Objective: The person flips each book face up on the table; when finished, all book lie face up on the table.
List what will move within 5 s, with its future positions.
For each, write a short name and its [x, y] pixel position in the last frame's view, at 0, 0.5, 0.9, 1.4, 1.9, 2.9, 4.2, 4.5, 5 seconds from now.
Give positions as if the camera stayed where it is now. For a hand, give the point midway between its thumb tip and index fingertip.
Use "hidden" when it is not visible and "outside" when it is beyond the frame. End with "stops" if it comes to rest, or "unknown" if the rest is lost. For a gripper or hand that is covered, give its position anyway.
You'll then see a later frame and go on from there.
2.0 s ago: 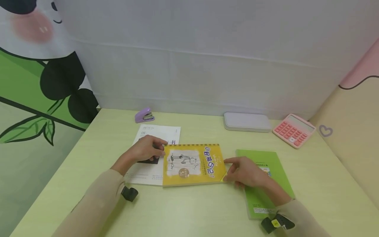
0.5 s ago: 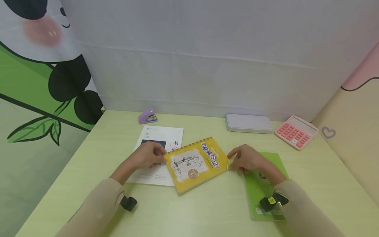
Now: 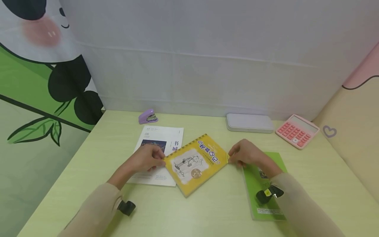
yellow cartoon book: [196, 163] [196, 163] [199, 162] [202, 162] [203, 162] [205, 157] [205, 154] stops
left hand: [160, 162] [159, 166] [163, 172] [171, 174] [177, 173] [180, 167] [181, 164] stops
right hand: [223, 159] [221, 153] [219, 148] stops

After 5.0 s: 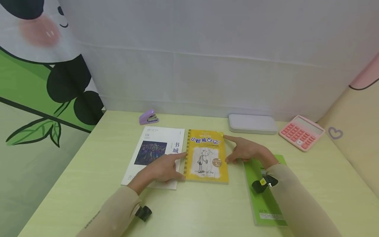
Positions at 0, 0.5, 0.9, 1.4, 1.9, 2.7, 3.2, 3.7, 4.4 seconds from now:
green storybook: [271, 188] [271, 188] [271, 188] [271, 188] [271, 188] [273, 186] [268, 190] [263, 191] [262, 192]
left hand: [182, 165] [181, 165] [182, 164] [182, 162] [196, 169] [216, 184] [224, 190] [227, 193] [227, 191]
right hand: [218, 148] [218, 148] [219, 147] [226, 143] [256, 149] [271, 158] [276, 167] [281, 174] [283, 177]

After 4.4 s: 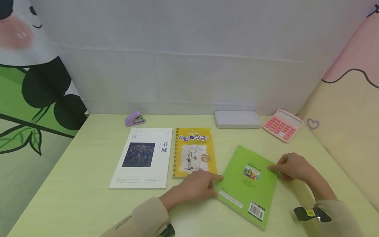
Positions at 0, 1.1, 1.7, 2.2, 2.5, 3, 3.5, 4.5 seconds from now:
green storybook: [248, 184] [249, 185] [252, 186] [252, 185] [251, 184] [250, 176] [251, 176] [250, 161]
left hand: [216, 186] [215, 187] [215, 187] [216, 189] [217, 190] [217, 191] [217, 196] [215, 185]
right hand: [268, 169] [271, 162] [276, 168] [277, 165] [276, 164] [276, 159] [275, 158] [275, 145]

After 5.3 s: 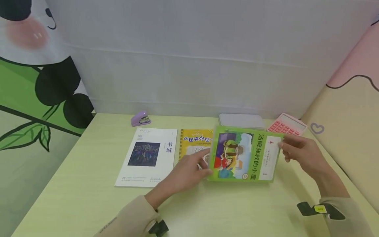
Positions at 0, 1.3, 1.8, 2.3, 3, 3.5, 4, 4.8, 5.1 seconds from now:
green storybook: [245, 155] [226, 164] [226, 165] stops
left hand: [207, 162] [191, 163] [190, 165] [190, 168] [186, 151] [189, 146] [189, 146] [188, 150] [188, 154]
right hand: [272, 142] [249, 151] [247, 153] [245, 156] [249, 168] [251, 176] [250, 177] [252, 174] [253, 170]

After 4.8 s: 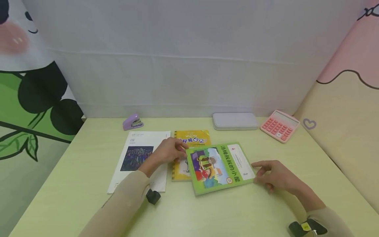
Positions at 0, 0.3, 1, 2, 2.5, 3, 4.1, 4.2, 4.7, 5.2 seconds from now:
green storybook: [220, 168] [220, 167] [222, 167] [227, 164] [229, 163] [232, 163] [236, 162] stops
left hand: [183, 152] [182, 155] [183, 162] [194, 168] [198, 170] [203, 171] [209, 169] [210, 169] [213, 168] [213, 167]
right hand: [247, 172] [248, 169] [250, 161] [247, 155] [246, 155] [247, 155] [250, 161] [250, 161] [251, 159] [251, 157]

